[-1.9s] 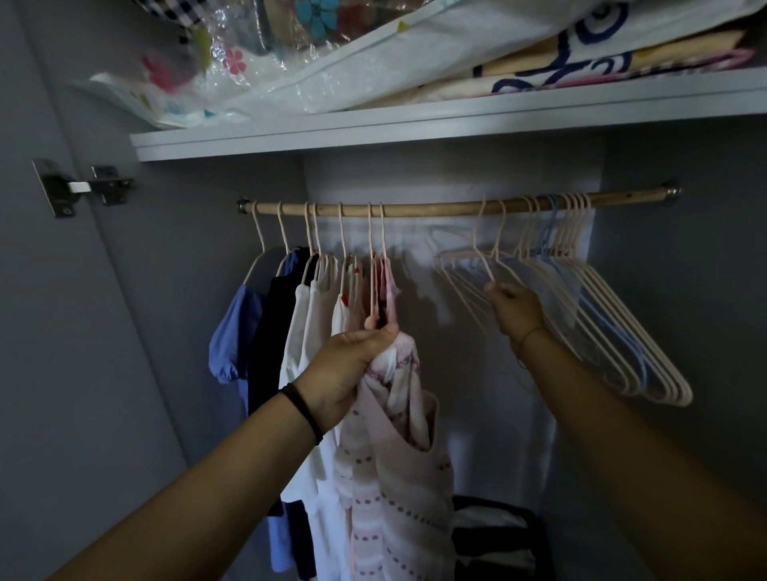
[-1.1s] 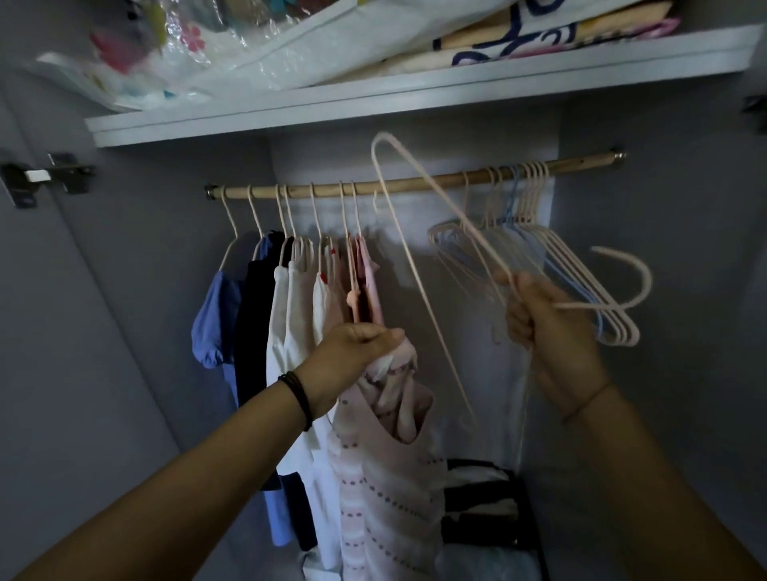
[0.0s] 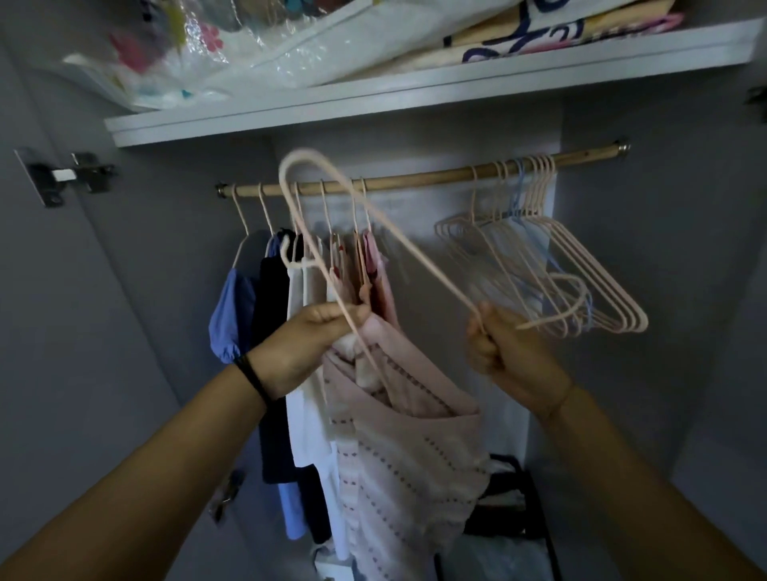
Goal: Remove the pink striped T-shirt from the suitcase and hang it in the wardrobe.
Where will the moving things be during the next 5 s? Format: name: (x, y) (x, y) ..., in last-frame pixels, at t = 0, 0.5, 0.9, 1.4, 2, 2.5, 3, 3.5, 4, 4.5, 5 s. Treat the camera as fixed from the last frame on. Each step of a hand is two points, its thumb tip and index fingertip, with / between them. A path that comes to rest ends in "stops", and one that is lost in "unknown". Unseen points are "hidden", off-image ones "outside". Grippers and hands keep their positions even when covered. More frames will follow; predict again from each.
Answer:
pink striped T-shirt: (405, 455) (430, 484) (456, 486) (470, 445) (406, 475) (379, 458) (387, 445) (362, 452) (423, 488) outside (558, 494)
pale pink plastic hanger: (455, 323) (458, 373) (462, 391) (452, 319) (419, 332) (333, 305) (329, 332) (338, 295) (420, 346) (538, 447) (513, 323)
left hand: (365, 315)/(377, 328) (294, 326)/(305, 345) (315, 304)/(312, 336) (347, 344)/(328, 375) (325, 345)/(320, 354) (258, 328)/(268, 345) (257, 348)/(259, 365) (258, 325)/(265, 337) (349, 361)/(351, 368) (483, 437)/(496, 452) (570, 366)/(562, 392)
right hand: (483, 298)/(476, 334) (478, 362)/(486, 387) (463, 375)/(487, 405) (427, 298)/(440, 313) (411, 313)/(432, 341) (526, 406)/(515, 386) (587, 274)/(584, 297) (510, 313)/(491, 301) (520, 376)/(553, 405) (659, 476)/(663, 536) (567, 384)/(549, 395)

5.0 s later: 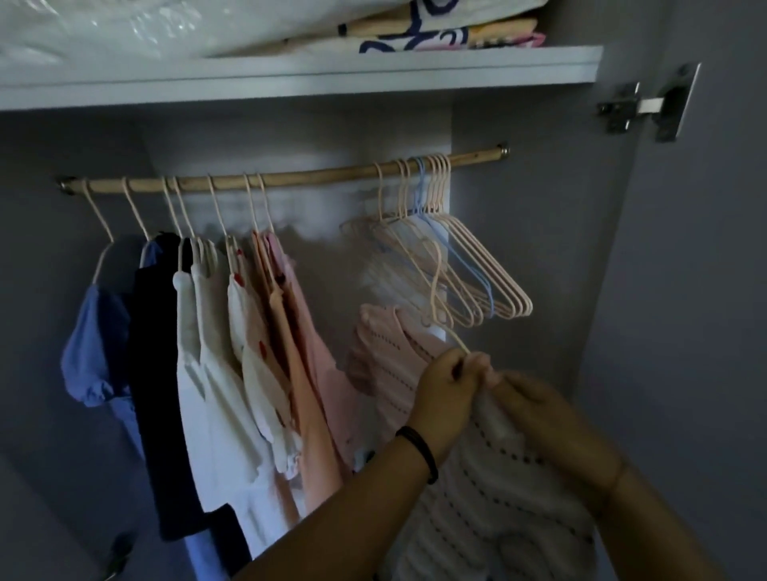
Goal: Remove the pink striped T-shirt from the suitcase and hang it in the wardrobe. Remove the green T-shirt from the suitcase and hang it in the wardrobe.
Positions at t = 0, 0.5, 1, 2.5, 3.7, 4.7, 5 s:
pink striped T-shirt: (485, 479) (402, 357) (357, 350) (329, 345) stops
pale pink plastic hanger: (434, 321) (345, 234) (296, 223) (282, 236) stops
left hand: (484, 354)/(480, 380) (385, 251)/(395, 266) (326, 234)/(337, 239) outside unknown
right hand: (484, 372)/(470, 386) (411, 278)/(400, 313) (347, 252)/(328, 274) outside unknown

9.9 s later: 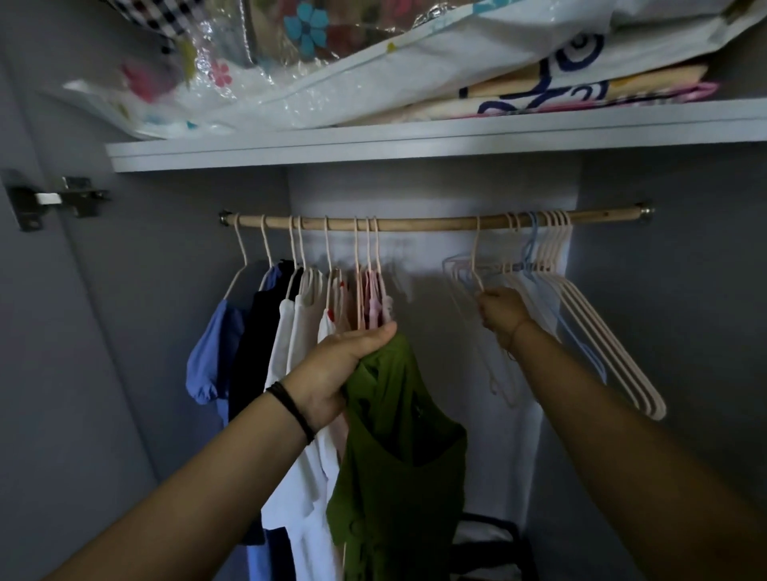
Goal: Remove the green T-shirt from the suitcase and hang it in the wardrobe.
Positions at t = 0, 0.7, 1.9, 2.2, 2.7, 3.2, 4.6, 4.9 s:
green T-shirt: (398, 467) (404, 536) outside outside outside outside outside outside
pale pink plastic hanger: (479, 285) (531, 396) (532, 508) (503, 521) (456, 476) (433, 435) (545, 509) (610, 567)
left hand: (397, 328)/(407, 342) (427, 393)/(434, 404) (350, 407)/(367, 415) (326, 414)/(331, 435) (341, 447)/(328, 475) (299, 461)/(316, 463) (420, 480)/(417, 468) outside
right hand: (477, 293)/(474, 293) (533, 384)/(519, 402) (577, 537)/(531, 515) (528, 523)/(510, 547) (445, 464)/(441, 486) (512, 477)/(506, 489) outside outside

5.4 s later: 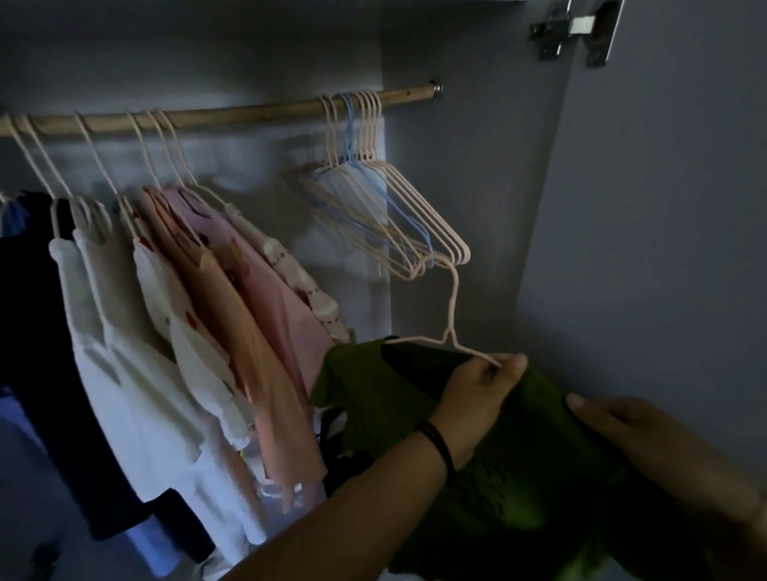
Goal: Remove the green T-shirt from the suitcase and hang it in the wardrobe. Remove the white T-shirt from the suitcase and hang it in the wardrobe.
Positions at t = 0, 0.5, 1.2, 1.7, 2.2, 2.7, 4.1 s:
green T-shirt: (509, 473) (525, 476) (367, 312) (311, 288) (301, 265) (289, 304) outside
pale pink plastic hanger: (449, 341) (458, 345) (282, 191) (219, 171) (217, 154) (204, 174) hidden
left hand: (523, 358)/(531, 362) (532, 368)/(531, 377) (343, 195)/(349, 217) (279, 192)/(284, 197) (268, 176)/(274, 184) (252, 219)/(239, 210) unknown
right hand: (566, 398)/(552, 434) (558, 391)/(547, 429) (398, 256)/(378, 266) (315, 218)/(297, 237) (295, 202)/(287, 232) (283, 238)/(274, 265) unknown

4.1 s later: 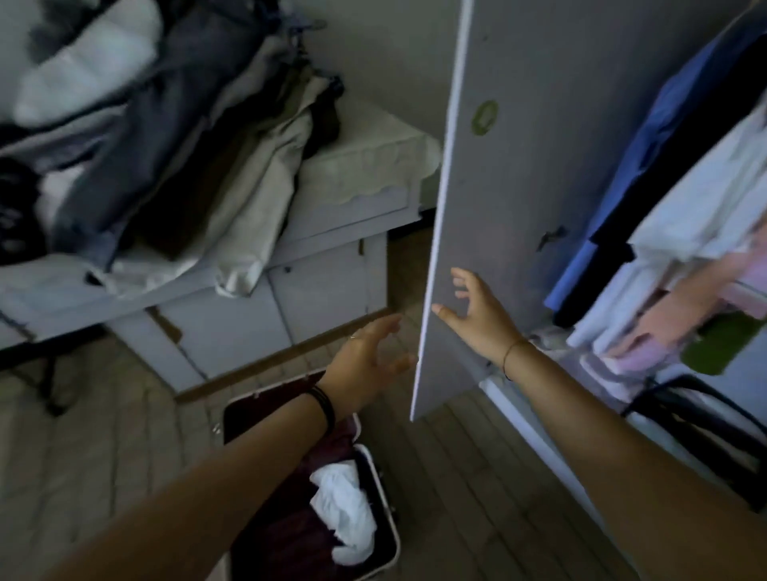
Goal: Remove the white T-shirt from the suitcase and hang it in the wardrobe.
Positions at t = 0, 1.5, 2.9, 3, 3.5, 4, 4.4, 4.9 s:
white T-shirt: (344, 509) (342, 513) (287, 445) (286, 433) (451, 316) (631, 229) (726, 290) outside
left hand: (415, 353)/(403, 313) (346, 509)/(334, 503) (290, 415)/(299, 430) (295, 388)/(304, 408) (427, 281)/(403, 295) (529, 129)/(539, 149) (742, 80)/(759, 95) outside
right hand: (434, 304)/(451, 268) (346, 493)/(357, 485) (294, 376)/(299, 351) (295, 368)/(292, 348) (484, 219)/(476, 229) outside/(758, 208) outside outside

